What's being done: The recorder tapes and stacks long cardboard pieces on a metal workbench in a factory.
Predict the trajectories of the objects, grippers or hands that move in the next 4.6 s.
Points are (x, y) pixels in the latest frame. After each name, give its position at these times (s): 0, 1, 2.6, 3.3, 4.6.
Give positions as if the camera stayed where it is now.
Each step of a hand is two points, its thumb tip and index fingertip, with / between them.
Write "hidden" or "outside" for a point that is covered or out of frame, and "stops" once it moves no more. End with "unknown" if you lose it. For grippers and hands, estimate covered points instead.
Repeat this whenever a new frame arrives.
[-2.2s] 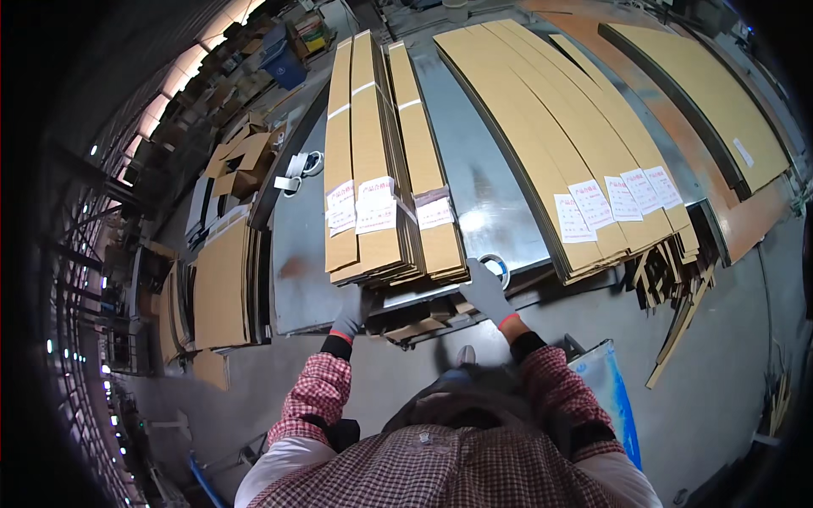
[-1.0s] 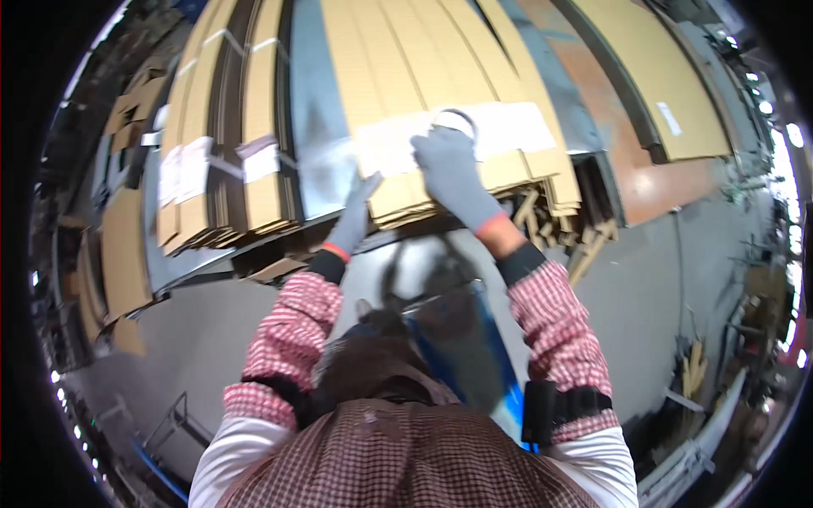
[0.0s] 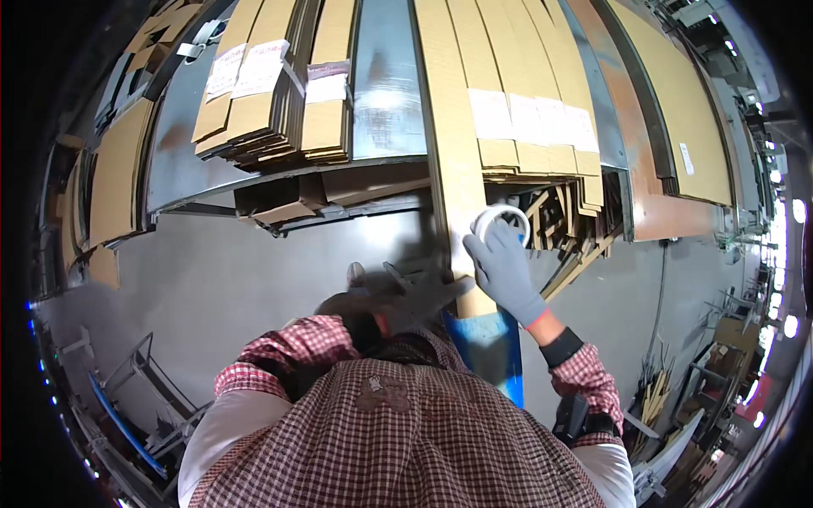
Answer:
roll of white tape: (502, 227) hidden hidden (414, 273) (499, 231)
bundle of long cardboard strips: (452, 140) (458, 157) (435, 151) (456, 219) (465, 229)
left hand: (467, 287)/(449, 246) (438, 246)/(448, 236) (465, 214)/(446, 189) (411, 286)/(419, 237) (496, 261)/(491, 253)
right hand: (477, 257)/(467, 239) (477, 220)/(488, 201) (485, 223)/(486, 219) (524, 259)/(508, 243) (499, 237)/(494, 239)

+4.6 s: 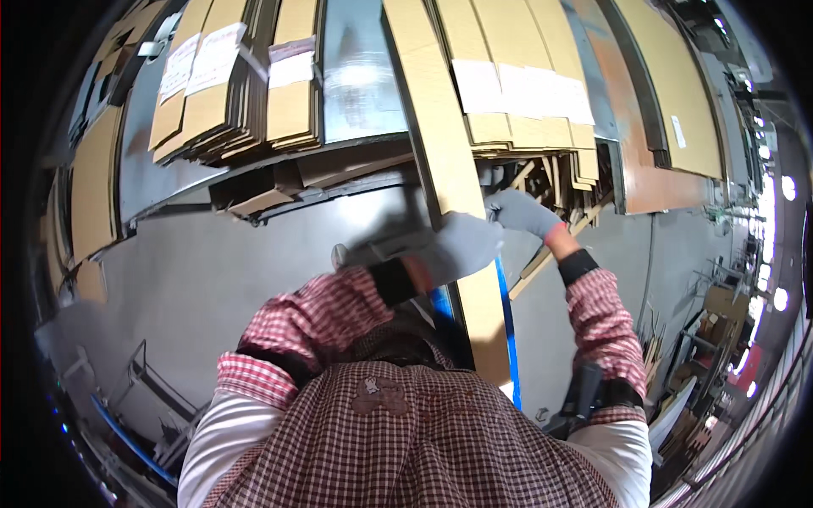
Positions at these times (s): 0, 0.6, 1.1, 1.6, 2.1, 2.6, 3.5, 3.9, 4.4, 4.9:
roll of white tape: (493, 211) (431, 229) (370, 248) (384, 244) (514, 235) (529, 251) hidden hidden hidden hidden
bundle of long cardboard strips: (457, 210) (482, 323) (470, 319) (473, 336) (481, 338) (485, 338) (517, 435) (330, 392) (536, 456) (656, 111)
left hand: (492, 244)/(486, 235) (470, 244)/(463, 216) (396, 254)/(399, 229) (397, 237)/(414, 227) (485, 247)/(486, 226) (469, 257)/(497, 244) (364, 346)/(398, 303) (320, 368)/(328, 345) (454, 438)/(479, 407) (523, 114)/(597, 135)
right hand: (494, 218)/(489, 219) (491, 240)/(491, 233) (510, 222)/(506, 217) (452, 259)/(494, 214) (507, 251)/(514, 225) (524, 243)/(524, 245) (407, 380)/(420, 366) (335, 380)/(359, 346) (661, 504)/(668, 498) (637, 477)/(645, 476)

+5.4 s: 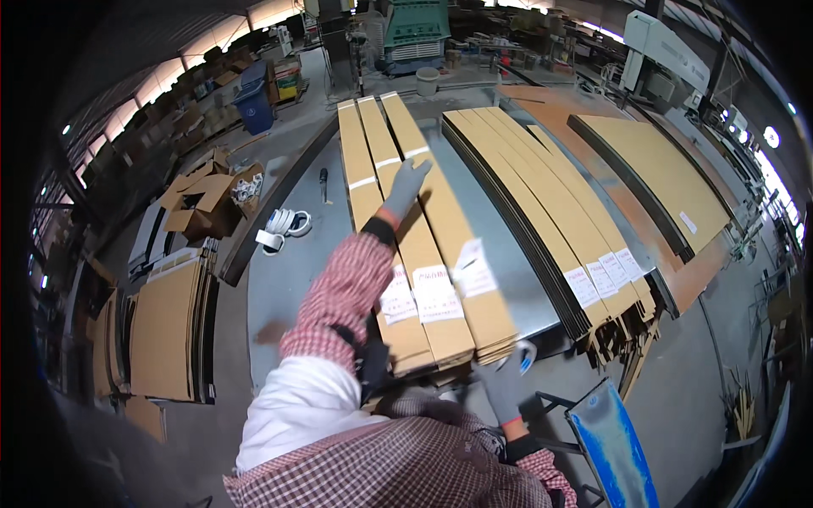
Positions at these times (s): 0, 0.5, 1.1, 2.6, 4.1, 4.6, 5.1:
roll of white tape: (522, 357) (520, 310) (514, 251) (635, 247) (611, 379) (617, 378) (621, 378)
bundle of long cardboard strips: (438, 203) (425, 196) (493, 276) stops
bundle of long cardboard strips: (527, 197) (527, 197) (527, 197) (530, 240) (598, 299) (571, 316) (573, 304)
left hand: (430, 162)/(418, 160) (348, 239)/(368, 236) (275, 277)/(271, 260) (556, 304)/(533, 304) (598, 406)/(596, 368) (556, 391)/(550, 389) (593, 381)/(596, 370)
right hand: (475, 365)/(507, 345) (469, 253)/(467, 250) (507, 265)/(503, 258) (620, 251)/(618, 246) (621, 397)/(604, 388) (585, 354)/(580, 343) (588, 385)/(601, 351)

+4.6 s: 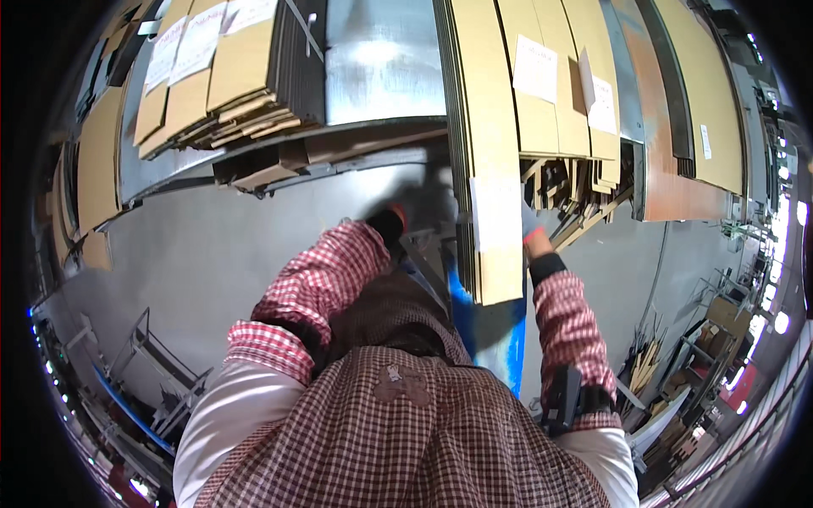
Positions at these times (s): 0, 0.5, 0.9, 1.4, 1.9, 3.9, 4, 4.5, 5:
roll of white tape: (507, 257) (523, 257) (520, 215) (507, 232) (488, 256) hidden hidden (484, 275) (454, 235)
bundle of long cardboard strips: (489, 127) (489, 105) (475, 94) (480, 112) (481, 189) (486, 190) (494, 241) (491, 351) (501, 313)
left hand: (448, 220)/(443, 214) (480, 237)/(495, 222) (512, 233)/(510, 204) (489, 215)/(488, 187) (479, 288)/(490, 228) (494, 205)/(469, 175) (502, 263)/(483, 220) (472, 295)/(471, 222) (458, 246)/(468, 237)
right hand: (493, 191)/(494, 173) (470, 238)/(511, 199) (517, 226)/(526, 209) (511, 213)/(508, 200) (506, 288)/(476, 271) (503, 214)/(505, 196) (512, 259)/(511, 237) (499, 312)/(471, 282) (491, 212)/(482, 203)

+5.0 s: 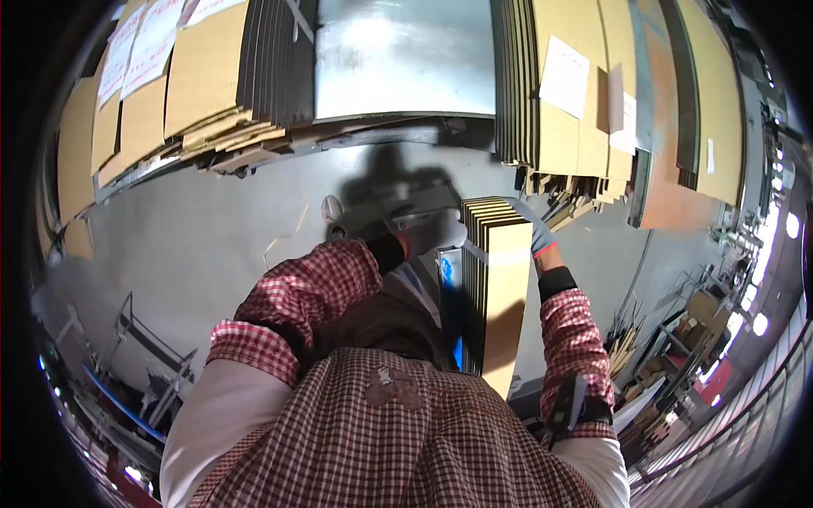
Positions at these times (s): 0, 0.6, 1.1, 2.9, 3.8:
roll of white tape: (446, 231) (555, 263) (569, 217) hidden hidden
bundle of long cardboard strips: (495, 324) (493, 356) (501, 337) (454, 366) (486, 98)
left hand: (451, 243)/(460, 234) (514, 268)/(529, 257) (526, 256)/(524, 244) (406, 482)/(430, 472) (388, 175)/(416, 157)
right hand: (491, 219)/(481, 207) (513, 274)/(540, 243) (544, 225)/(541, 223) (408, 403)/(442, 390) (477, 372)/(515, 360)

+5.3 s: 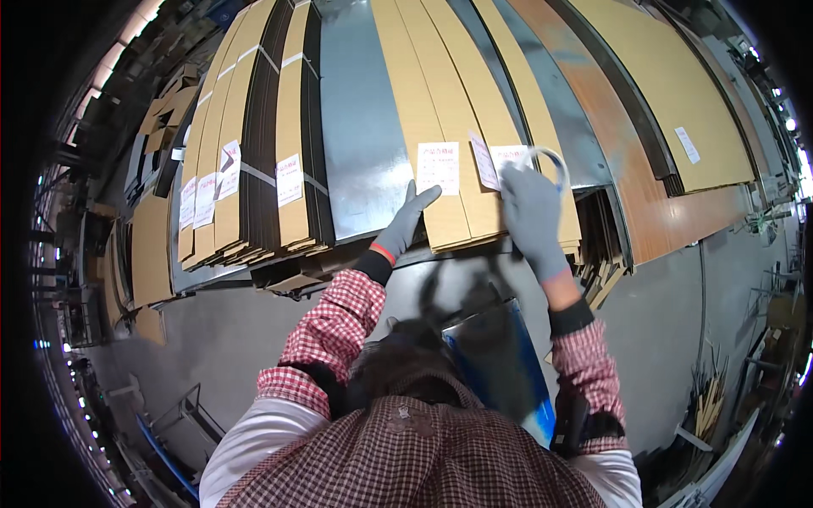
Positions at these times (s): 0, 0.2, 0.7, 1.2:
roll of white tape: (545, 171) (498, 172) (498, 175) (549, 231)
bundle of long cardboard strips: (417, 102) (413, 100) (407, 163) (413, 227)
left hand: (440, 190)/(417, 181) (439, 191)/(421, 183) (437, 269)/(423, 242) (467, 312)/(460, 290)
right hand: (508, 189)/(504, 177) (479, 198)/(476, 194) (480, 200)/(474, 195) (524, 260)/(521, 234)

